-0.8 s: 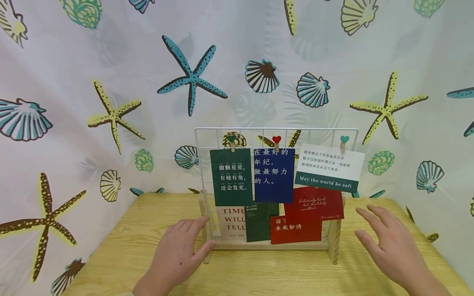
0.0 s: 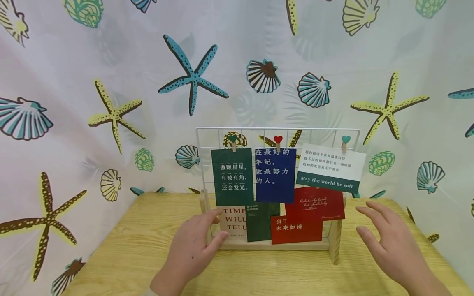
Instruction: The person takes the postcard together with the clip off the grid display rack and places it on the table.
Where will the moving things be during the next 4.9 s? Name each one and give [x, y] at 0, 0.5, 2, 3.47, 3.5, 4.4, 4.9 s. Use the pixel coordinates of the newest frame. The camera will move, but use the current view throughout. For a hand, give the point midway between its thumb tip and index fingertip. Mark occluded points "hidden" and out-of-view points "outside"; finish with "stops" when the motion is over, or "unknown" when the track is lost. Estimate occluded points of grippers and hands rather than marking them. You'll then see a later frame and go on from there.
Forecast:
left hand: [215, 212] [218, 211] [236, 207] [258, 202] [258, 201] [268, 193] [272, 188]
right hand: [331, 209] [329, 210] [330, 204] [332, 196] [332, 195] [331, 191] [333, 187]

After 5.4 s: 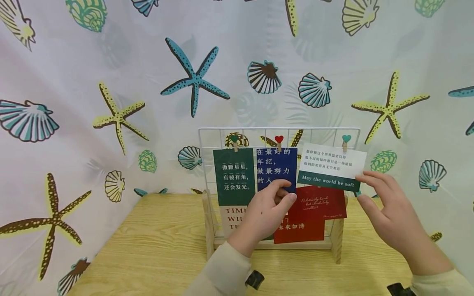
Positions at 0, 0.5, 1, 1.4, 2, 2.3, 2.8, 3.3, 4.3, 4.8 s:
left hand: [276, 185] [282, 181] [282, 177] [285, 174] [288, 172] [287, 171] [287, 171] [286, 170] [285, 173] [285, 174]
right hand: [332, 182] [331, 177] [332, 173] [331, 169] [333, 164] [332, 160] [331, 155] [330, 149] [326, 145] [325, 144]

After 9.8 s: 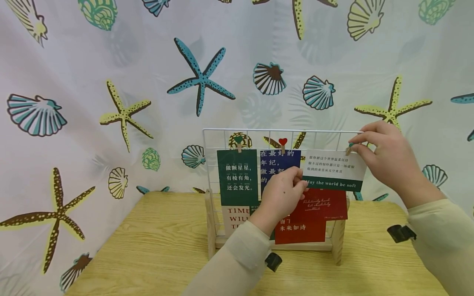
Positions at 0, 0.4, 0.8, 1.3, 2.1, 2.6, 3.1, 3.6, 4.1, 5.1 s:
white and green postcard: [333, 170] [334, 171] [333, 171] [334, 170] [333, 172] [330, 182] [329, 190] [323, 203] [321, 217] [317, 241]
wooden clip with teal heart: [350, 149] [350, 149] [349, 149] [350, 148] [352, 148] [352, 157] [354, 164] [354, 172] [355, 186] [359, 213]
left hand: [288, 175] [287, 175] [288, 175] [288, 175] [286, 178] [283, 187] [282, 196] [276, 205] [274, 215] [270, 233]
right hand: [329, 146] [329, 146] [330, 147] [331, 145] [332, 147] [334, 154] [335, 161] [333, 167] [333, 179] [335, 201]

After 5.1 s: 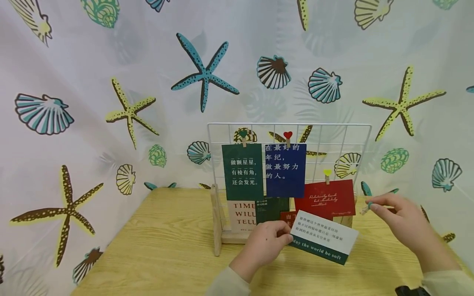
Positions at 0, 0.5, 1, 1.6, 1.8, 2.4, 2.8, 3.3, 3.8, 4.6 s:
white and green postcard: [323, 237] [318, 245] [316, 255] [316, 261] [316, 262] [315, 266] stops
wooden clip with teal heart: [367, 209] [366, 225] [362, 248] [360, 255] [360, 259] [359, 261] stops
left hand: [275, 229] [272, 242] [271, 250] [272, 255] [272, 256] [272, 260] [272, 261] [272, 261] [273, 257] [275, 250]
right hand: [342, 197] [339, 214] [336, 232] [335, 239] [334, 243] [333, 245] [333, 245] [332, 244] [331, 240] [334, 229]

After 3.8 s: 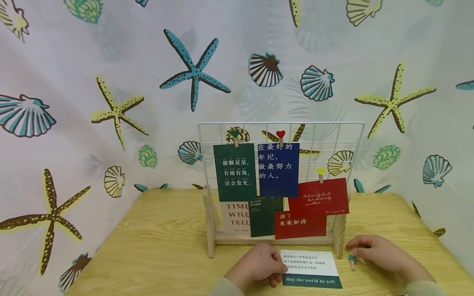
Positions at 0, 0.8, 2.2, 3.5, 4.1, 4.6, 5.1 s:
left hand: [268, 257] [269, 251] [272, 235] [275, 214] [277, 209] [277, 208] [274, 205]
right hand: [325, 238] [328, 227] [329, 207] [318, 188] [313, 183] [307, 176] [302, 171]

